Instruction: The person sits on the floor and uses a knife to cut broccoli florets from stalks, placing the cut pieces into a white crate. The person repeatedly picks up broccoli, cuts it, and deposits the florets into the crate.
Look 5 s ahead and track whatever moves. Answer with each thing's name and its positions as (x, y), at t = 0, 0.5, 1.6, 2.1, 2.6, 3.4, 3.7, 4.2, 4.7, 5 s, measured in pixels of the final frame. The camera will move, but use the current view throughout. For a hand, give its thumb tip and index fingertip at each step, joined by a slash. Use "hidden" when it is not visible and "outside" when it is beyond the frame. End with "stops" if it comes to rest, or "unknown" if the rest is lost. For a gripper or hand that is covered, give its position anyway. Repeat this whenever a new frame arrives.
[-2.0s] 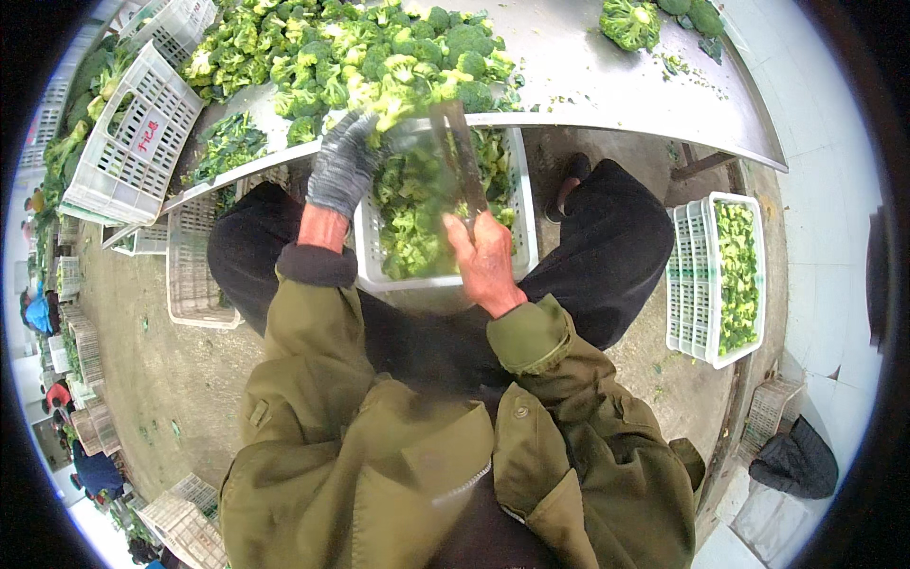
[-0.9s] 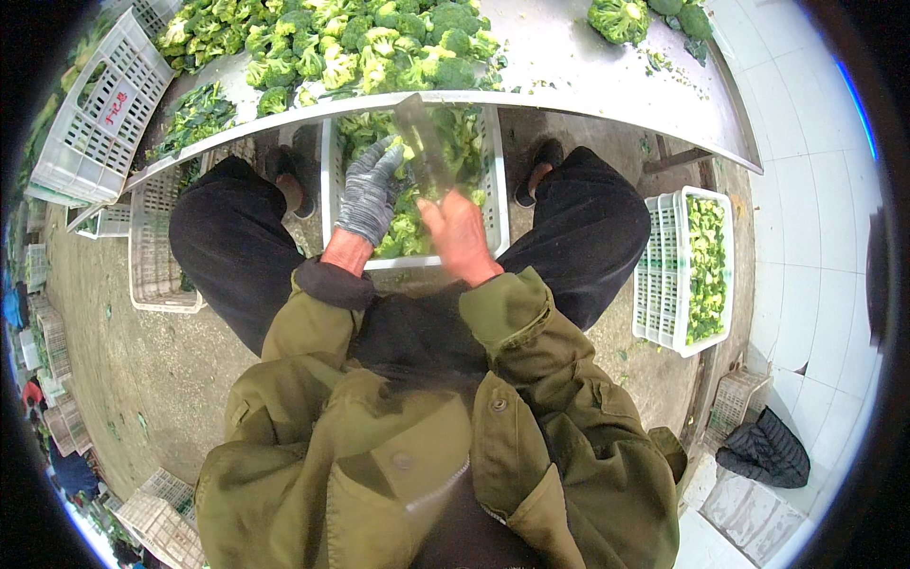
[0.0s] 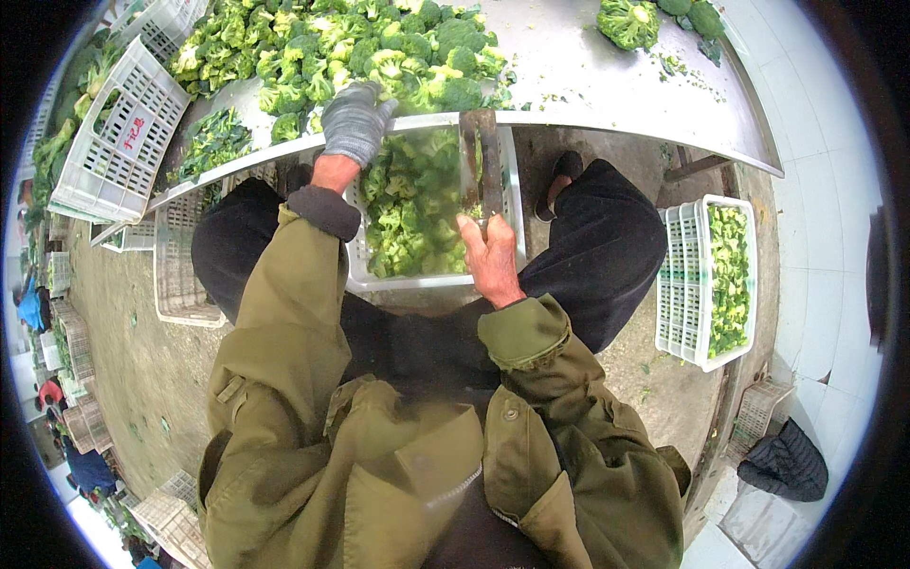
wide-bladed knife: (481, 164) (489, 120) (435, 161) (430, 176) (450, 176) (488, 164) (488, 164) (467, 134) (460, 158) (453, 163)
broccoli piece: (387, 97) (436, 151) (418, 172) (421, 187) (427, 195) hidden hidden hidden hidden hidden
broccoli piece: hidden hidden hidden hidden hidden hidden (402, 93) (418, 143) (432, 180) (430, 183)
left hand: (393, 106)/(373, 90) (428, 169)/(422, 149) (415, 183)/(421, 159) (423, 192)/(423, 173) (407, 193)/(418, 181) (439, 103)/(408, 91) (405, 96)/(395, 84) (410, 150)/(408, 121) (427, 189)/(431, 162) (416, 182)/(422, 158)
right hand: (462, 221)/(472, 236) (448, 173)/(452, 185) (446, 222)/(460, 219) (446, 229)/(461, 228) (445, 230)/(453, 228) (466, 216)/(478, 236) (465, 216)/(473, 234) (453, 198)/(460, 203) (456, 217)/(459, 217) (455, 220)/(465, 213)

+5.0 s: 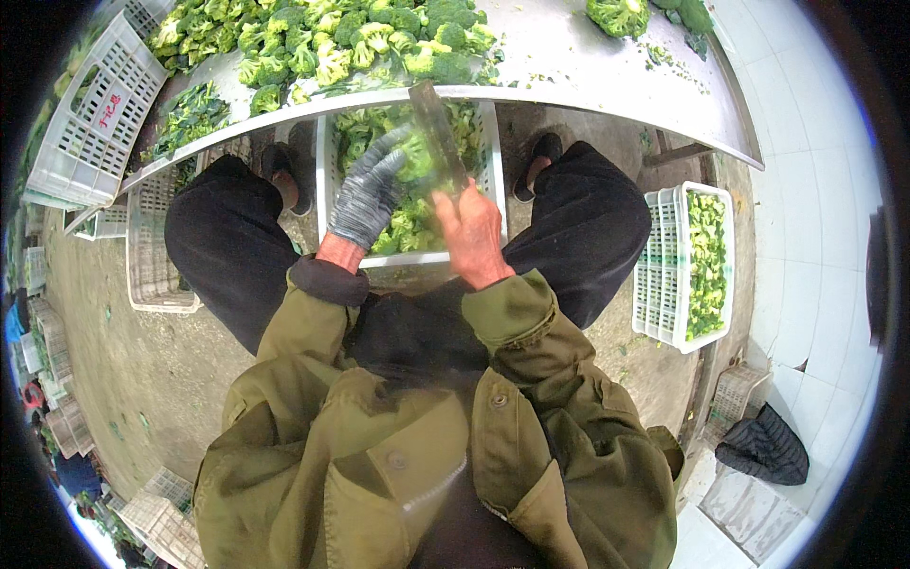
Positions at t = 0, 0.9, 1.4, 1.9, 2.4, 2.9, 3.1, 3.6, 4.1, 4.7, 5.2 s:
wide-bladed knife: (438, 137) (413, 155) (408, 160) (433, 166) (474, 165) (466, 164) (463, 163) (476, 162) (487, 148) (441, 138) (429, 139)
broccoli piece: (414, 156) (409, 173) (409, 182) (408, 183) hidden hidden hidden hidden hidden hidden hidden
broccoli piece: hidden hidden hidden hidden hidden hidden (471, 68) (411, 22) (399, 116) (413, 144) (415, 153)
left hand: (400, 155)/(407, 131) (410, 167)/(404, 149) (405, 171)/(400, 156) (392, 170)/(391, 160) (360, 159)/(359, 150) (427, 80)/(443, 44) (450, 73)/(468, 63) (405, 30)/(407, 3) (379, 106)/(403, 96) (395, 134)/(403, 125) (392, 131)/(414, 130)
right hand: (440, 194)/(448, 188) (426, 208)/(441, 205) (421, 213)/(439, 214) (425, 212)/(438, 218) (445, 200)/(449, 218) (437, 201)/(446, 220) (437, 199)/(442, 217) (447, 196)/(451, 211) (457, 204)/(464, 221) (446, 194)/(461, 192) (440, 196)/(455, 194)

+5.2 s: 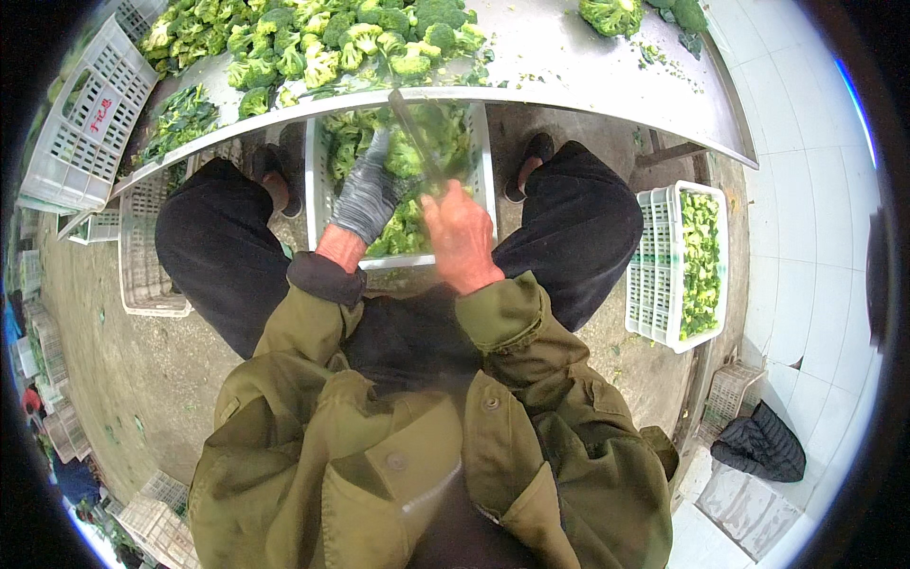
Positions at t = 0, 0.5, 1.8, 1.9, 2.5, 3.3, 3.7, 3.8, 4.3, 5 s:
wide-bladed knife: (417, 141) (414, 152) (446, 161) (446, 159) (449, 159) (439, 131) (434, 123) (435, 120) (419, 139) (416, 151)
broccoli piece: (404, 155) (409, 174) (406, 184) (406, 184) hidden hidden hidden hidden hidden hidden
broccoli piece: hidden hidden hidden hidden (417, 59) (395, 137) (402, 146) (403, 146) (400, 150) (397, 162)
left hand: (380, 133)/(402, 131) (401, 155)/(408, 148) (400, 171)/(398, 157) (399, 167)/(395, 151) (423, 70)/(404, 43) (377, 149)/(374, 101) (390, 154)/(382, 100) (391, 155)/(384, 100) (391, 149)/(402, 126) (410, 162)/(416, 146)
right hand: (429, 198)/(443, 196) (422, 207)/(435, 206) (435, 208)/(446, 214) (435, 208)/(447, 214) (426, 207)/(438, 216) (435, 202)/(447, 203) (434, 197)/(449, 197) (431, 196)/(446, 196) (427, 204)/(438, 196) (421, 209)/(431, 206)

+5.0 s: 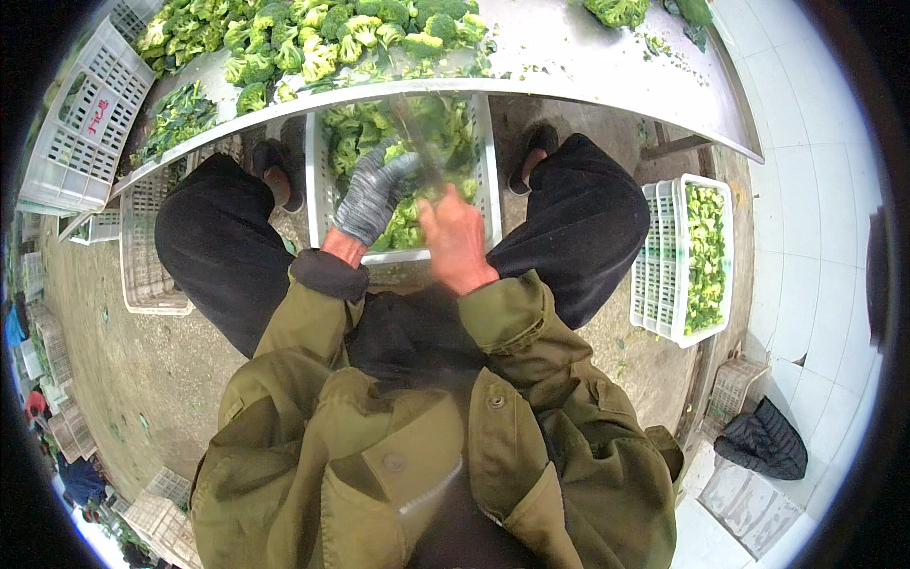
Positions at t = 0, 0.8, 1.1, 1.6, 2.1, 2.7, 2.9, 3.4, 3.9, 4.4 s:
wide-bladed knife: (418, 144) (430, 148) (451, 151) (446, 150) (453, 148) (456, 150) (457, 150) (454, 149) (404, 121) (431, 113)
handful of broccoli leaf scraps: hidden hidden hidden (384, 65) (245, 31) hidden hidden hidden hidden hidden
broccoli piece: hidden hidden hidden hidden (255, 99) (255, 99) (255, 99) (246, 74) (363, 123) (378, 134)
left hand: (412, 156)/(418, 139) (405, 170)/(407, 146) (385, 123)/(372, 97) (377, 64)/(385, 54) (247, 17)/(258, 8) (149, 180)/(139, 163) (223, 103)/(217, 88) (245, 73)/(242, 70) (349, 130)/(355, 110) (366, 142)/(372, 122)
right hand: (423, 204)/(433, 200) (428, 202)/(435, 203) (434, 202)/(440, 207) (434, 200)/(440, 210) (435, 203)/(443, 211) (438, 204)/(443, 211) (439, 205)/(446, 213) (435, 205)/(445, 219) (406, 196)/(417, 195) (414, 192)/(428, 186)

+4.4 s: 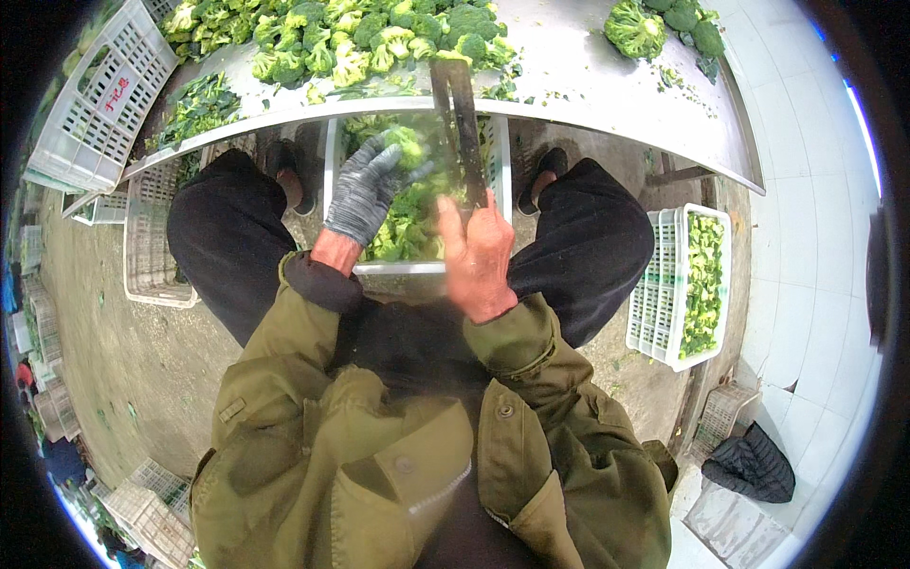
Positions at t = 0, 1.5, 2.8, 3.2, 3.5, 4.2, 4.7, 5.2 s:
wide-bladed knife: (459, 131) (416, 174) (418, 182) (416, 181) (420, 181) (445, 177) stops
broccoli piece: (404, 147) (406, 195) (412, 200) (415, 201) (409, 201) hidden hidden hidden
handful of broccoli leaf scraps: hidden hidden hidden hidden hidden hidden (347, 94) (333, 76)
left hand: (392, 153)/(399, 133) (401, 158)/(418, 158) (412, 165)/(420, 168) (411, 165)/(420, 171) (400, 165)/(421, 167) (363, 133)/(363, 116) (355, 97)/(350, 76) (345, 77)/(349, 73)
right hand: (437, 207)/(450, 202) (411, 234)/(419, 238) (409, 237)/(417, 248) (409, 234)/(417, 249) (410, 233)/(416, 240) (428, 226)/(434, 238) stops

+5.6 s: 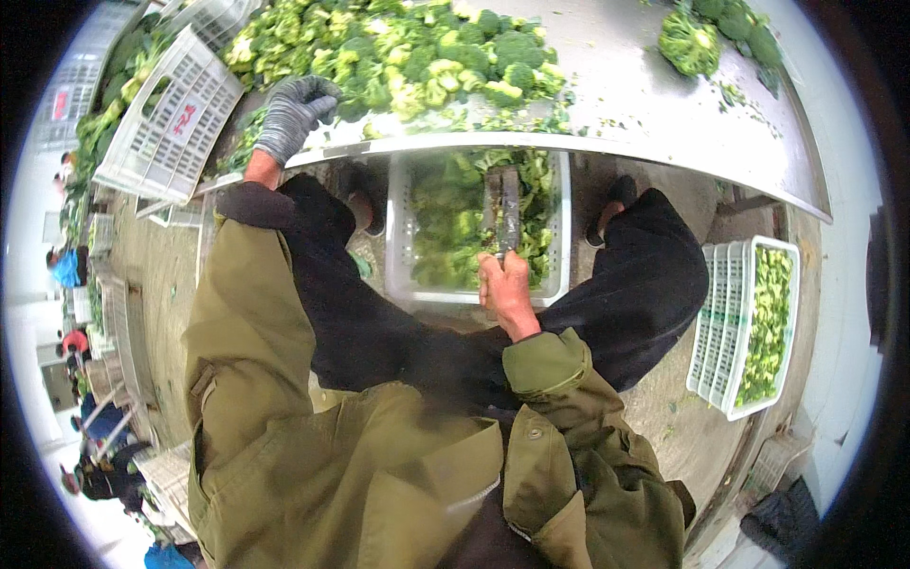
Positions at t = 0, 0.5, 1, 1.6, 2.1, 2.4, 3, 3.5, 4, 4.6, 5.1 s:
wide-bladed knife: (502, 209) (502, 211) (506, 212) (502, 209) (525, 209) (541, 164) (528, 141) (402, 90) (442, 154) (521, 168) (520, 173)
broccoli piece: hidden hidden hidden hidden (370, 88) (424, 122) (469, 186) (364, 156) (428, 215) (491, 222) (462, 214)
left hand: (334, 99)/(336, 94) (228, 219)/(217, 202) (331, 99)/(319, 79) (381, 101)/(376, 88) (369, 78)/(358, 77) (407, 131)/(406, 130) (448, 230)/(453, 217) (354, 340)/(354, 321) (437, 234)/(430, 173) (482, 212)/(497, 195) (450, 214)/(466, 194)
right hand: (482, 255)/(487, 268) (485, 258)/(487, 265) (488, 257)/(493, 267) (488, 254)/(493, 260) (501, 254)/(512, 264) (492, 226)/(496, 235) (477, 198)/(485, 205) (373, 177)/(393, 180) (435, 233)/(457, 234) (500, 216)/(512, 222) (503, 230)/(514, 247)

